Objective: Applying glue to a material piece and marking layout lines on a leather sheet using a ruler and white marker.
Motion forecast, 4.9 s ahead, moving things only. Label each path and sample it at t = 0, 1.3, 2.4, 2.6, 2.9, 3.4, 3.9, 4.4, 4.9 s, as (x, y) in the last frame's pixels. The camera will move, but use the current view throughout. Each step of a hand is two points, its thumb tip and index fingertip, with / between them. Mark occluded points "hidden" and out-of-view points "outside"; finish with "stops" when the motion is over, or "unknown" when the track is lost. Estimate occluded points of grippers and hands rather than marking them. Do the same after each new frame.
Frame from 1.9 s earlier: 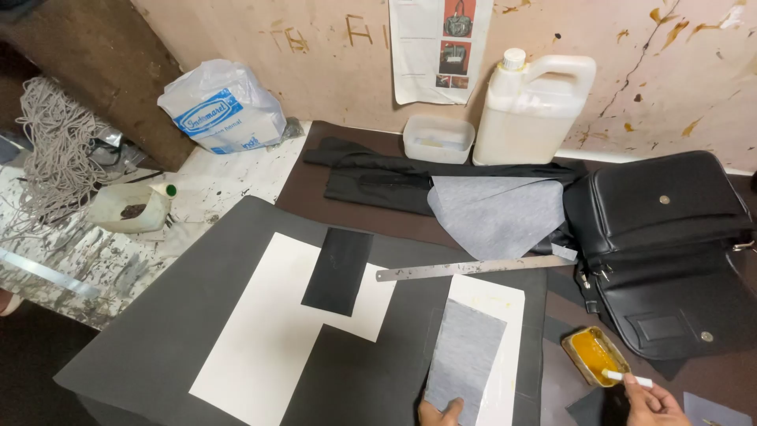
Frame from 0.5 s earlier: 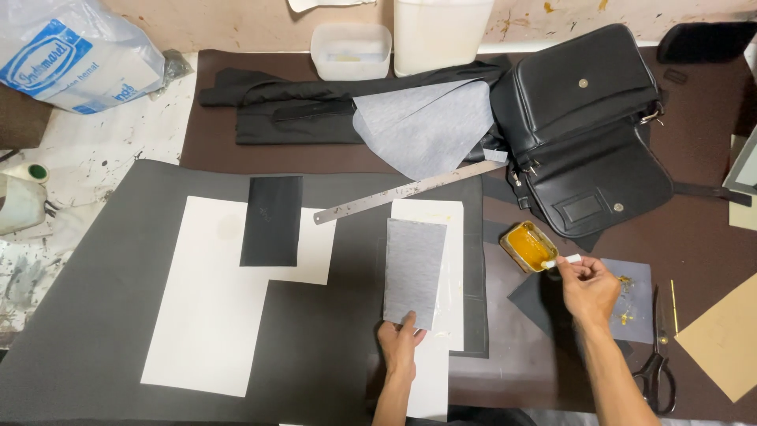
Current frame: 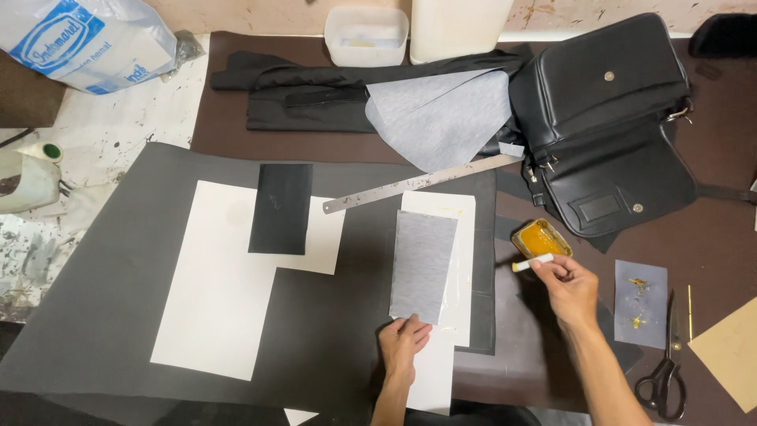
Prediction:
white glue applicator stick: (533, 262) (472, 213) (461, 211) (471, 207) (465, 213) (459, 223) (458, 227) (454, 235) (548, 232)
left hand: (417, 316)/(423, 328) (430, 265)/(423, 230) (429, 266)/(422, 229) (427, 265)/(421, 227) (438, 248)/(447, 225) (441, 248)/(445, 224) (442, 249)/(445, 224) (441, 249)/(445, 223) (441, 253)/(437, 239)
right hand: (533, 262)/(542, 257) (471, 219)/(477, 210) (459, 219)/(463, 211) (471, 212)/(475, 208) (464, 220)/(468, 215) (456, 230)/(462, 224) (455, 235)/(461, 228) (453, 244)/(460, 237) (545, 238)/(554, 232)

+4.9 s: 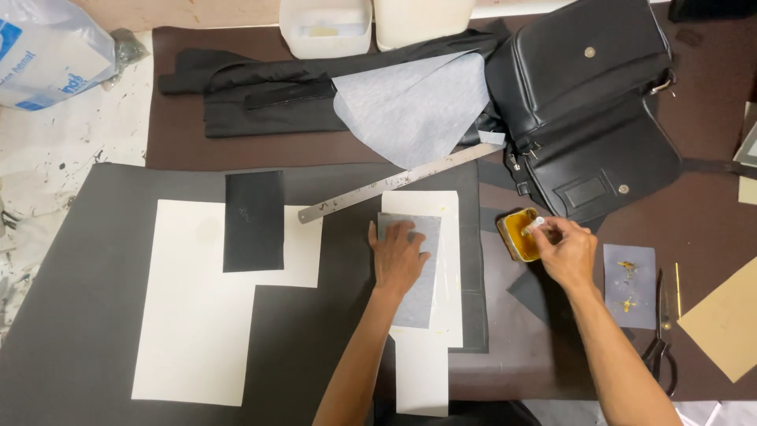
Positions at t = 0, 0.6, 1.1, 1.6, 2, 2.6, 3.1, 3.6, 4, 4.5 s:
white glue applicator stick: (535, 224) (553, 234) (542, 263) (450, 226) (442, 226) (443, 219) (448, 228) (443, 208) (436, 243) (434, 254)
left hand: (426, 255)/(421, 240) (422, 281)/(422, 256) (417, 289)/(421, 258) stops
right hand: (531, 230)/(540, 224) (550, 239)/(559, 234) (544, 269)/(550, 264) (449, 230)/(455, 225) (442, 232)/(448, 226) (445, 225)/(450, 218) (447, 237)/(453, 230) (445, 216)/(449, 208) (434, 253)/(439, 246) (435, 263)/(439, 255)

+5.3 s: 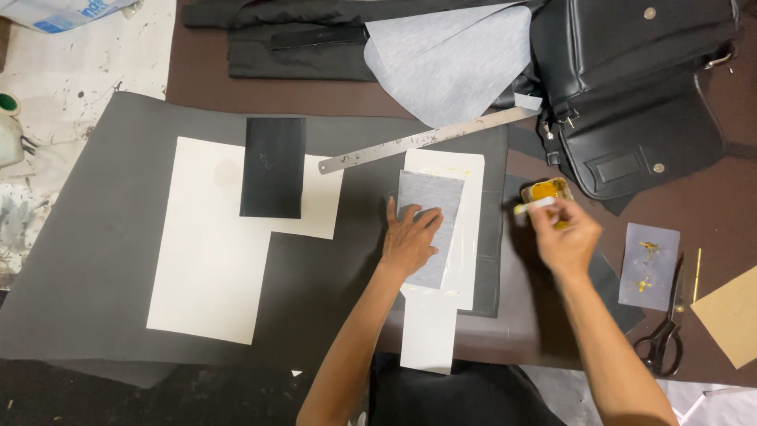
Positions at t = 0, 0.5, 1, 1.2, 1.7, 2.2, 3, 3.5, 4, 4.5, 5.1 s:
white glue applicator stick: (536, 205) (557, 195) (586, 221) (582, 227) (470, 237) (462, 220) (461, 222) (447, 267) (445, 275) (442, 283) (455, 279)
left hand: (435, 250)/(439, 218) (428, 258)/(426, 241) (424, 263)/(426, 241) (424, 264)/(427, 242) (423, 263)/(426, 241) (427, 261)/(427, 239) (426, 261)/(428, 238) (426, 260)/(427, 238) (426, 269)/(427, 242) stops
right hand: (532, 209)/(541, 209) (553, 202)/(562, 197) (581, 223)/(592, 222) (580, 230)/(591, 229) (469, 243)/(477, 236) (459, 227)/(468, 221) (458, 230)/(465, 226) (444, 275)/(449, 266) (444, 282)/(448, 275) (440, 290)/(445, 283) (459, 285)/(462, 281)

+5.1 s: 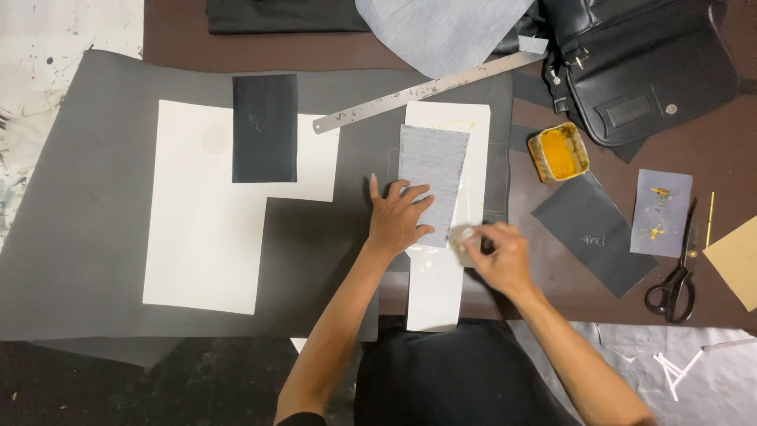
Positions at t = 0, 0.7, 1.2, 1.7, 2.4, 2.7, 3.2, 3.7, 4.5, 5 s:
white glue applicator stick: (462, 235) (571, 149) (598, 160) (566, 191) (456, 245) (451, 246) (424, 239) (419, 240) (404, 239) (403, 238)
left hand: (430, 230)/(430, 200) (429, 231)/(430, 201) (432, 216)/(430, 200) (403, 205)/(391, 182) (414, 222)/(373, 173) stops
right hand: (467, 242)/(470, 236) (565, 153)/(576, 148) (595, 162)/(606, 160) (568, 188)/(582, 193) (451, 248)/(462, 246) (445, 249)/(456, 247) (419, 243)/(429, 241) (413, 244)/(426, 243) (398, 244)/(409, 242) (399, 244)/(408, 241)

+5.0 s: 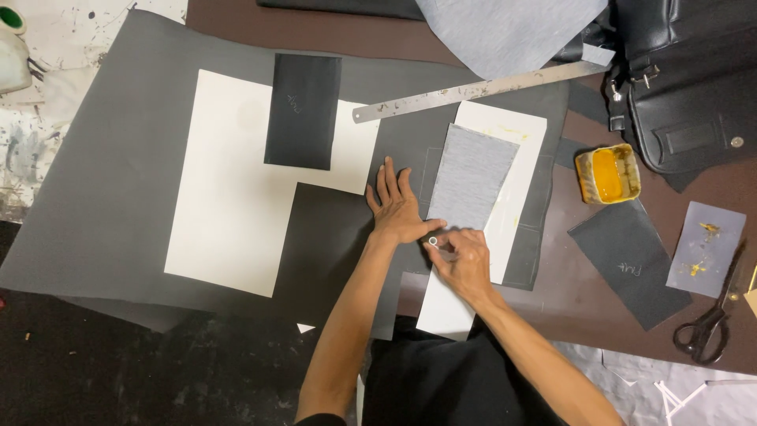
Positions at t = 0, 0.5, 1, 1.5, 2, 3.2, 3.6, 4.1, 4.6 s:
white glue applicator stick: (432, 241) (435, 242) (447, 247) (444, 244) (477, 253) (518, 267) (499, 266) (498, 265) (533, 262)
left hand: (444, 226)/(409, 171) (445, 226)/(408, 171) (446, 225)/(408, 171) (446, 226)/(409, 171) (445, 227)/(408, 171) (437, 237)/(421, 205) (440, 234)/(422, 210) (449, 228)/(436, 208) (460, 232)/(442, 203)
right hand: (427, 246)/(437, 245) (433, 248)/(442, 247) (447, 252)/(454, 252) (445, 249)/(452, 250) (472, 256)/(482, 256) (522, 265)/(518, 266) (502, 264)/(499, 264) (501, 259)/(494, 258) (542, 259)/(535, 262)

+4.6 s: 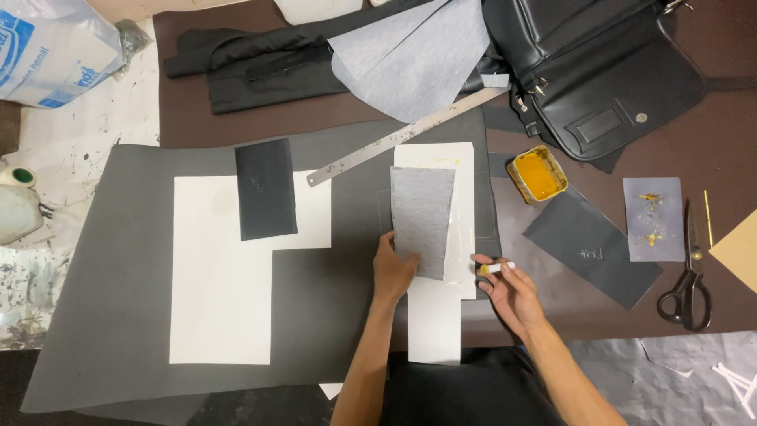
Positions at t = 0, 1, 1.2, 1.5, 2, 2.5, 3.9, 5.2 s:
white glue applicator stick: (496, 269) (512, 276) (510, 276) (511, 276) (544, 283) (641, 328) (676, 323) (679, 322)
grey tapered material piece: (421, 222) (312, 261) (321, 272) (318, 282) stops
left hand: (418, 258)/(399, 236) (313, 306)/(294, 272) (316, 312)/(298, 294) (308, 322)/(286, 304) (443, 261)/(438, 247) (553, 251)/(553, 240) (462, 253)/(452, 220) (456, 182)/(454, 155)
right hand: (503, 264)/(497, 268) (516, 272)/(509, 274) (514, 271)/(507, 274) (514, 274)/(507, 276) (548, 284)/(536, 278) (651, 331)/(640, 321) (687, 329)/(672, 317) (690, 327)/(672, 313)

